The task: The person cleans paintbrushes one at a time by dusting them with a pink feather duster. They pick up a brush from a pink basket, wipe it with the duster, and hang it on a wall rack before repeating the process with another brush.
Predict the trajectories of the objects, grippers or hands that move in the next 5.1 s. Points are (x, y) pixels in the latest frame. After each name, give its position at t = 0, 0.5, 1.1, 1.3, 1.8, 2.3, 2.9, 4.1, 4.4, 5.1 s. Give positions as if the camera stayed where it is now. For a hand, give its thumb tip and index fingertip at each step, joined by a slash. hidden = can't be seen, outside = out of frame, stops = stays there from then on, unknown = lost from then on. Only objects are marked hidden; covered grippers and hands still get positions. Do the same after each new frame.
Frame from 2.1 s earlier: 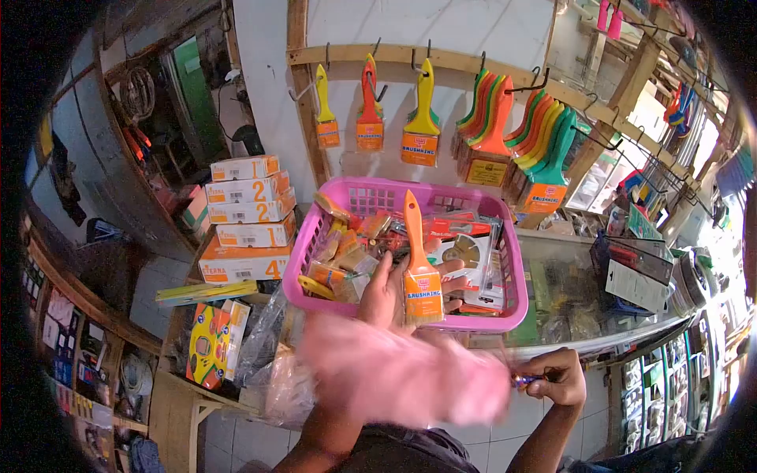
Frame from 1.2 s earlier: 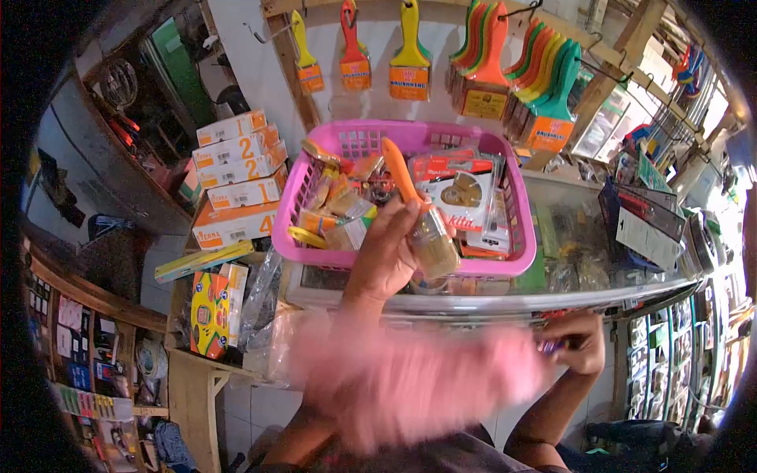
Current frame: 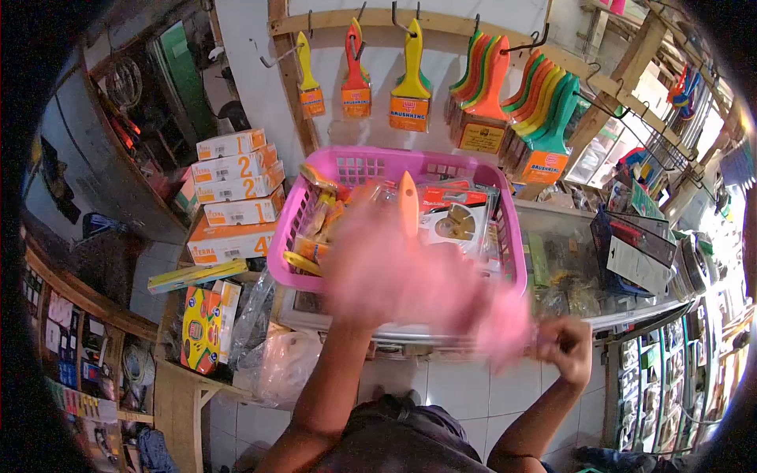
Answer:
pink feather duster: (428, 284) (410, 400) (408, 420) (431, 322) (487, 236) (423, 388) (424, 374) (494, 245) (481, 256) (411, 417)
light orange paintbrush: (409, 213) (410, 256) (411, 258) (412, 246) (407, 255) (404, 250) (400, 257) stops
left hand: (397, 230)/(427, 236) (398, 241)/(431, 238) (400, 238)/(422, 257) (399, 236)/(421, 253) (395, 235)/(421, 249) (383, 233)/(419, 232) (388, 234)/(435, 240) (382, 234)/(426, 221) (379, 231)/(424, 219) (386, 236)/(425, 219)
right hand: (537, 351)/(539, 340) (528, 377)/(529, 362) (523, 380)/(519, 361) (530, 378)/(525, 359) (535, 363)/(526, 349) (546, 373)/(530, 354) (541, 362)/(531, 356) (536, 372)/(533, 346) (540, 374)/(537, 348) (535, 380)/(526, 362)

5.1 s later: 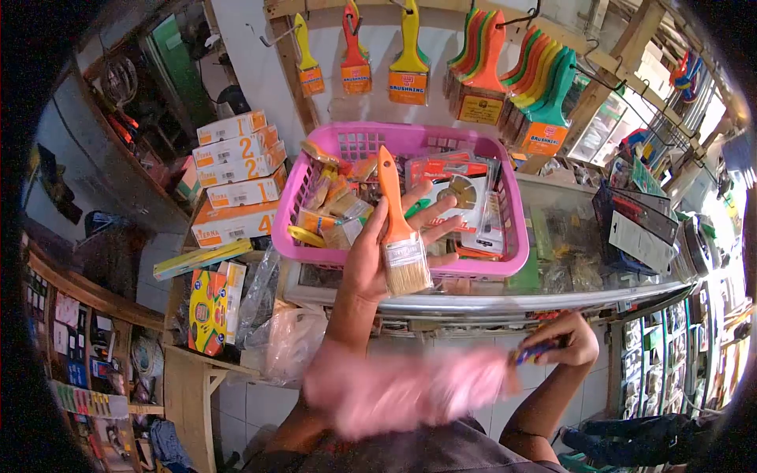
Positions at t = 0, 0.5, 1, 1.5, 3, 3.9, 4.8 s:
pink feather duster: (416, 388) (413, 400) (416, 316) (442, 258) (436, 395) (452, 362) (431, 272)
light orange paintbrush: (397, 222) (398, 224) (395, 221) (387, 182) (393, 221) (389, 219) (392, 181)
left hand: (388, 203)/(427, 187) (382, 198)/(423, 182) (380, 197)/(425, 184) (380, 203)/(423, 186) (376, 199)/(421, 181) (379, 204)/(400, 212) (388, 192)/(399, 177)
right hand: (540, 349)/(530, 331) (538, 358)/(528, 340) (535, 357)/(523, 341) (534, 342)/(527, 329) (537, 352)/(529, 333) (550, 345)/(539, 322) (533, 320)/(534, 308)

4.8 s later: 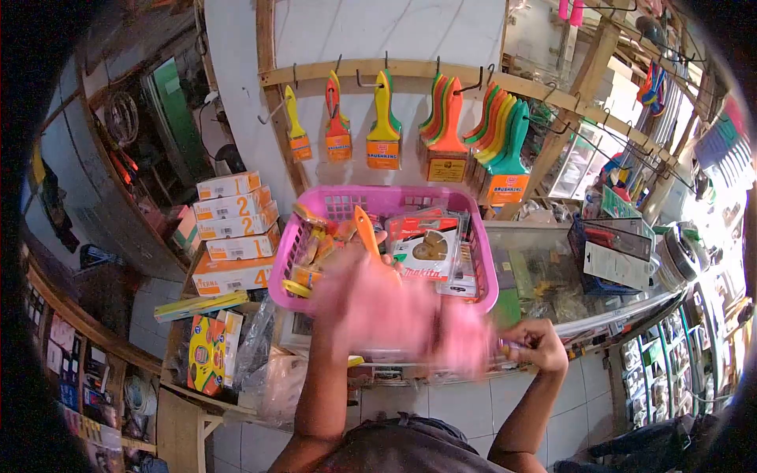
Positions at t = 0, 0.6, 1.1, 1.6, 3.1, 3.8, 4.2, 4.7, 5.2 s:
pink feather duster: (408, 317) (414, 333) (388, 381) (430, 254) (462, 265) (509, 278) stops
light orange paintbrush: (370, 240) (369, 263) (369, 270) (375, 275) (361, 265) (337, 210) (343, 165) (342, 169) (330, 166)
left hand: (366, 250)/(376, 236) (363, 262)/(374, 248) (357, 263)/(374, 251) (364, 278)/(373, 265) (351, 255)/(370, 247) (337, 207)/(348, 189) (342, 153)/(352, 143) (344, 143)/(352, 144) (334, 150)/(337, 155)
right hand: (504, 351)/(505, 340) (501, 354)/(493, 339) (491, 360)/(483, 341) (494, 348)/(488, 330) (526, 343)/(520, 333) (538, 314)/(544, 309) (402, 218)/(400, 208) (359, 179)/(360, 193) (339, 180)/(344, 189)

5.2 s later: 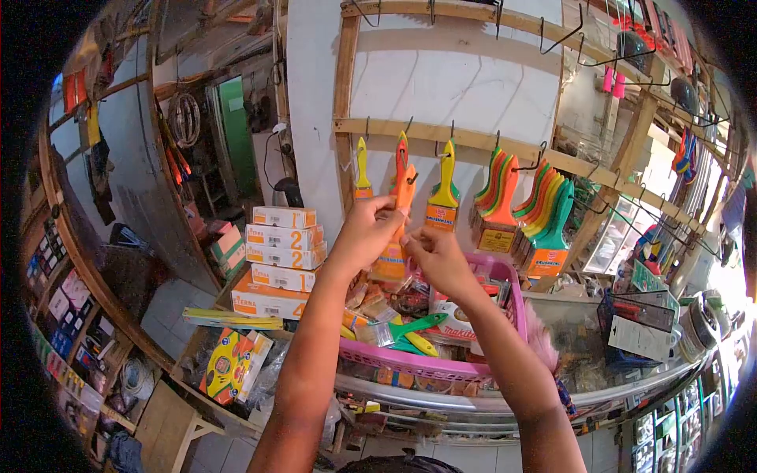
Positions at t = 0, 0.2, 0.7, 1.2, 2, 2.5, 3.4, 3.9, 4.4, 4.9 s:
pink feather duster: (542, 341) (542, 341) (542, 341) (542, 341) (542, 345) (542, 348) (585, 320) (544, 320) (548, 304) (473, 318)
light orange paintbrush: (397, 222) (395, 201) (393, 177) (400, 182) stops
wide red-orange paintbrush: (364, 266) (364, 266) (364, 266) (364, 266) (364, 266) (370, 269) (381, 277) (430, 286) (434, 297) (425, 302)
left hand: (405, 209)/(406, 214) (395, 197)/(393, 199) (388, 177)/(385, 176) (397, 180)/(394, 179) (367, 234)/(373, 230) (376, 272)/(369, 257) (387, 288)/(384, 270) (436, 292)/(435, 276) (437, 303)/(438, 284) (417, 301)/(430, 288)
right hand: (404, 237)/(405, 246) (400, 215)/(403, 218) (393, 188)/(398, 193) (403, 191)/(409, 193) (458, 308)/(460, 296) (557, 402)/(573, 386) (577, 387)/(589, 375) (526, 403)/(537, 390) (505, 407)/(521, 389) (480, 412)/(489, 395)

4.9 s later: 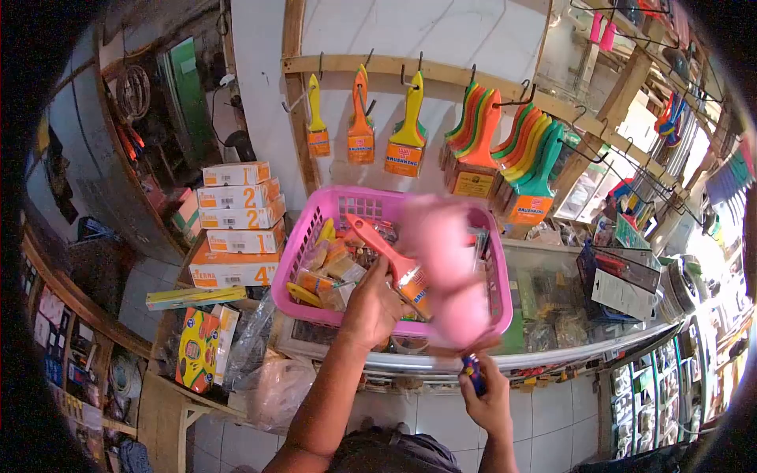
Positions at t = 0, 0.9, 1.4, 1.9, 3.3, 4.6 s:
pink feather duster: (450, 272) (378, 328) (463, 275) (450, 276) (472, 265) (440, 292)
wide red-orange paintbrush: (395, 260) (407, 273) (403, 274) (399, 274) (407, 279) hidden
left hand: (386, 260)/(400, 242) (360, 252)/(416, 247) (354, 251)/(416, 247) (376, 253)/(419, 248) (381, 256)/(424, 253) (415, 279)/(430, 269)
right hand: (465, 378)/(473, 358) (476, 383)/(479, 363) (488, 379)/(488, 362) (495, 375)/(496, 360) (501, 372)/(500, 358) (494, 387)/(494, 369)

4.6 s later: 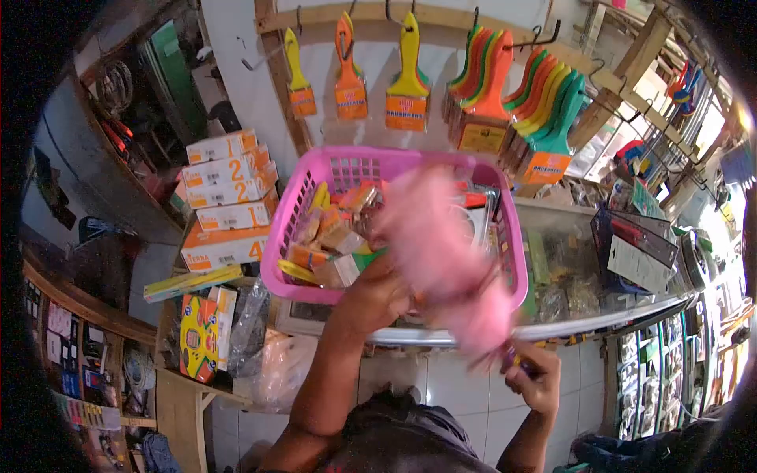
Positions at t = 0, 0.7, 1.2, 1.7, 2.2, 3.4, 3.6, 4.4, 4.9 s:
pink feather duster: (447, 263) (486, 242) (388, 338) (469, 246) (415, 286) (457, 283) (533, 428) (429, 298) (458, 426)
wide red-orange paintbrush: hidden (418, 254) (416, 254) (414, 254) hidden (385, 228) (411, 253) (406, 243) (412, 255)
left hand: (418, 254)/(435, 239) (407, 256)/(424, 238) (409, 253)/(433, 238) (396, 260)/(416, 243) (351, 225)/(416, 219) (348, 225)/(424, 228) (346, 225)/(425, 229) (352, 224)/(418, 224) (352, 236)/(417, 227)
right hand: (507, 370)/(507, 349) (515, 359)/(515, 342) (491, 379)/(485, 365) (496, 365)/(490, 347) (500, 360)/(499, 351) (528, 390)/(524, 376) (539, 417)/(531, 399) (545, 376)/(542, 357) (574, 351)/(564, 346)

